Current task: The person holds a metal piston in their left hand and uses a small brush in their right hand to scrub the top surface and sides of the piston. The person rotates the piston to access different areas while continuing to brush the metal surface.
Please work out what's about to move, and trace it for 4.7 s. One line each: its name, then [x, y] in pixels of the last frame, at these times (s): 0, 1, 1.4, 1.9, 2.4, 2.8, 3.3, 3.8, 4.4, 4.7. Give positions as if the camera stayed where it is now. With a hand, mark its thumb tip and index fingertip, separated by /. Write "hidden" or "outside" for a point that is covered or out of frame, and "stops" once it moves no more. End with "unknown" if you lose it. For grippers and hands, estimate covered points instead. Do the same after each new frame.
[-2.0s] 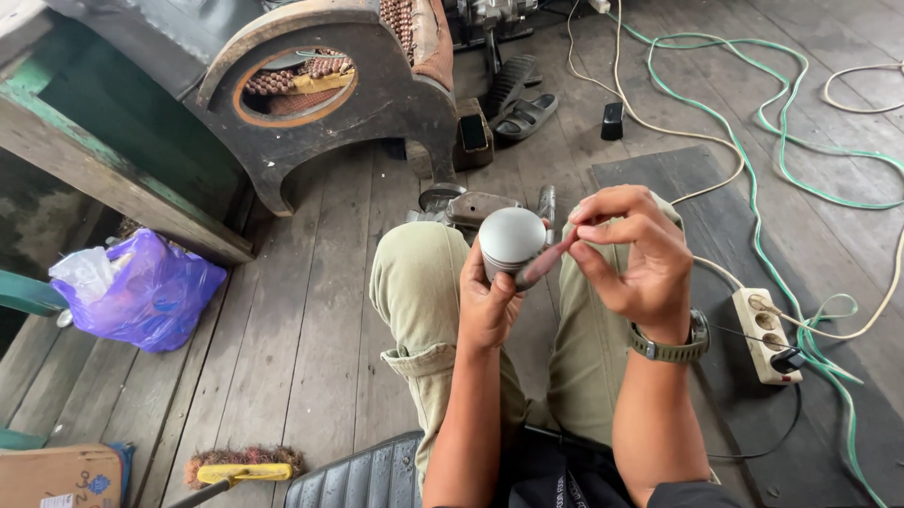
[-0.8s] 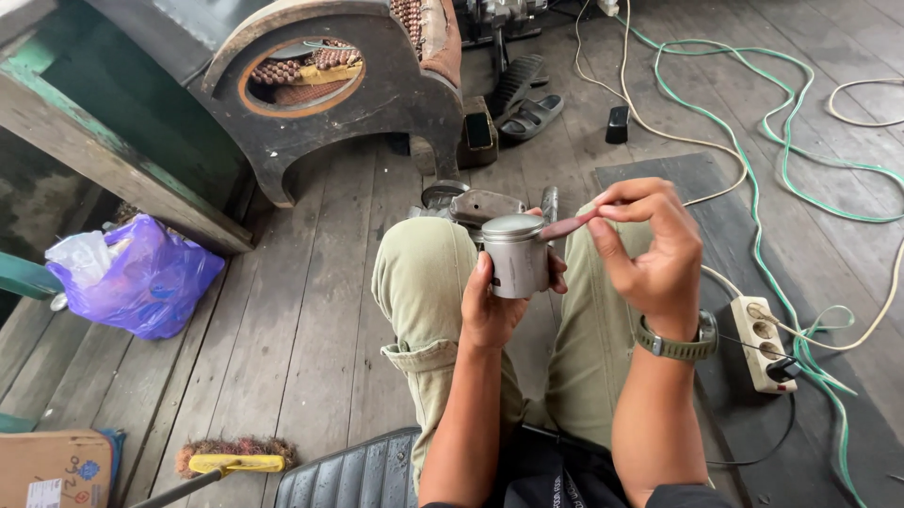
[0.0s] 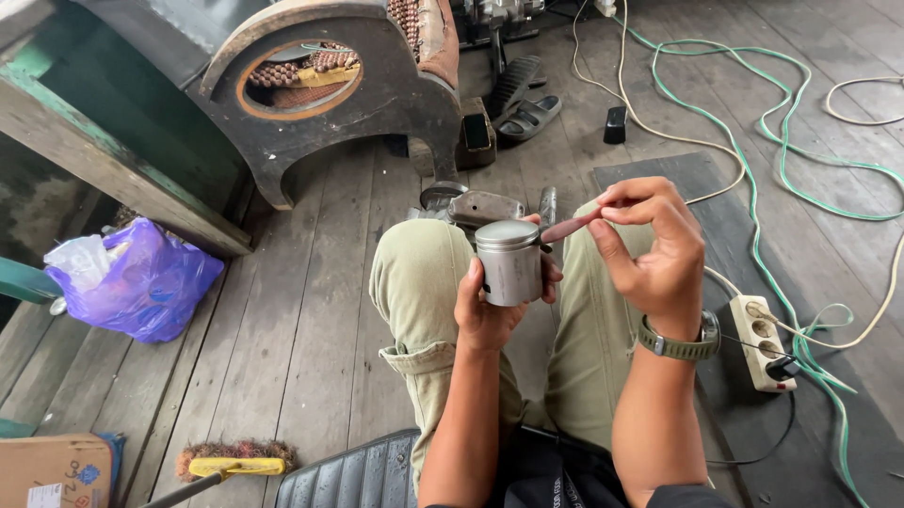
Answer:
small reddish brush: [568, 227] [548, 248] [553, 242] [564, 229] [549, 245] [557, 241] [569, 233] [556, 242] [566, 233] [565, 232]
left hand: [465, 264]/[534, 214] [472, 271]/[533, 214] [472, 271]/[530, 212] [478, 274]/[522, 213] stops
right hand: [588, 218]/[603, 222] [567, 233]/[580, 235] [572, 229]/[586, 230] [581, 222]/[596, 228] [570, 229]/[584, 234] [575, 228]/[588, 232] [587, 224]/[600, 227] [577, 228]/[591, 234] [584, 223]/[597, 228] [584, 223]/[596, 229]

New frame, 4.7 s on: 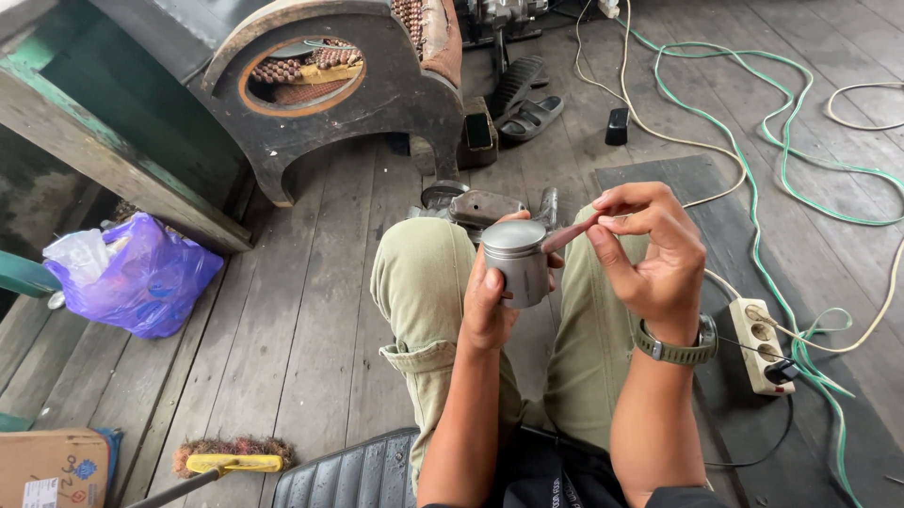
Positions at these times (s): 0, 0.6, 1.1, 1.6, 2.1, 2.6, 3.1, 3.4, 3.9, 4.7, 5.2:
small reddish brush: [569, 233] [570, 234] [560, 243] [569, 235] [567, 237] [561, 241] [573, 234] [574, 233] [557, 249] [569, 239] [576, 234]

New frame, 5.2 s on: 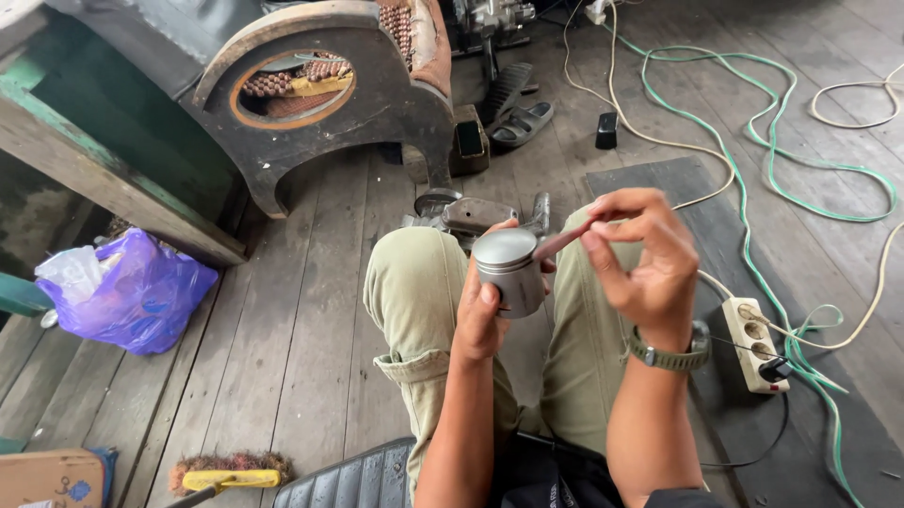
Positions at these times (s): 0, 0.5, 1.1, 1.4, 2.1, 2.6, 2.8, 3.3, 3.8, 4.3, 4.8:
small reddish brush: [561, 241] [549, 255] [561, 246] [567, 240] [559, 246] [544, 254] [548, 248] [549, 250] [543, 253] [553, 243] [546, 253]
right hand: [583, 231]/[594, 237] [571, 240]/[582, 244] [583, 234]/[593, 241] [589, 231]/[599, 237] [578, 236]/[589, 240] [570, 240]/[580, 244] [570, 238]/[582, 241] [570, 240]/[582, 243] [564, 243]/[576, 247] [578, 231]/[590, 239] [571, 239]/[581, 238]

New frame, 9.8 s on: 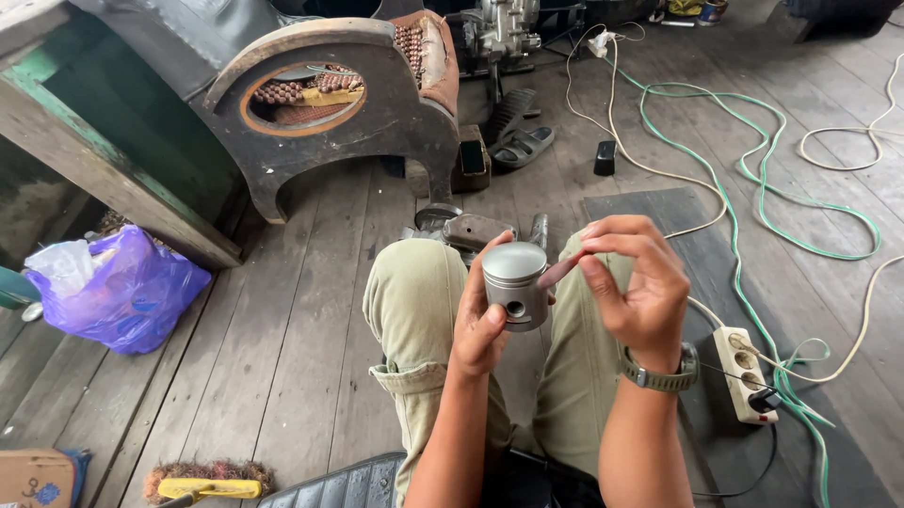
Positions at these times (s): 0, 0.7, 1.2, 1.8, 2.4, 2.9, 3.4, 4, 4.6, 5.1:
small reddish brush: [561, 268] [554, 275] [561, 266] [558, 272] [549, 284] [566, 264] [558, 271] [549, 273] [554, 269] [550, 282]
left hand: [490, 312]/[500, 235] [485, 315]/[507, 254] [484, 312]/[508, 253] [485, 317]/[523, 245] [484, 314]/[526, 243] [481, 315]/[525, 239] [481, 320]/[521, 241] [484, 314]/[507, 235] stops

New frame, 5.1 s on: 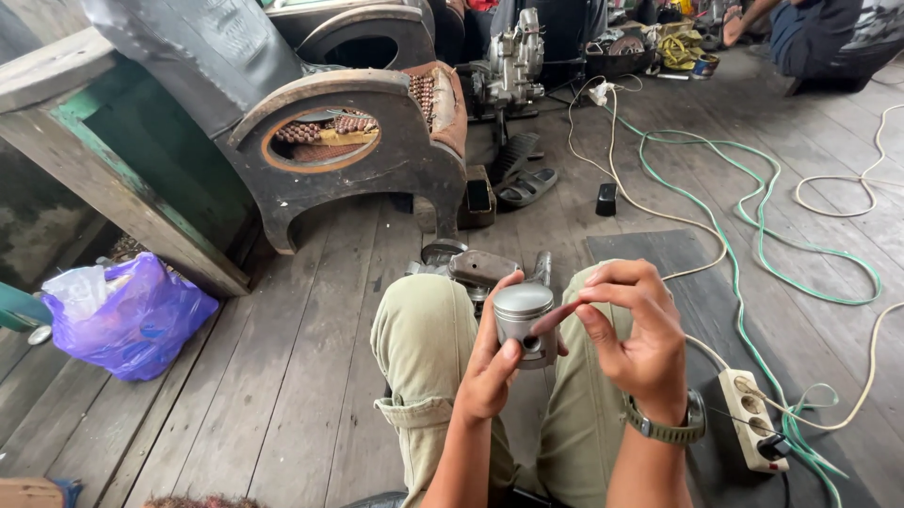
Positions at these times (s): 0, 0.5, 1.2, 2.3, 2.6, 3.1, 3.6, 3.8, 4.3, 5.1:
small reddish brush: [555, 316] [579, 306] [570, 313] [562, 325] [555, 328] [570, 312] [556, 323] [560, 320] [565, 315] [568, 316]
left hand: [507, 347]/[513, 276] [508, 362]/[501, 283] [513, 369]/[517, 285] [518, 372]/[532, 287] stops
right hand: [583, 302]/[588, 290] [604, 298]/[604, 290] [589, 304]/[592, 294] [581, 309]/[583, 296] [576, 311]/[578, 297] [587, 305]/[587, 289] [577, 309]/[576, 293] [583, 309]/[581, 293] stops

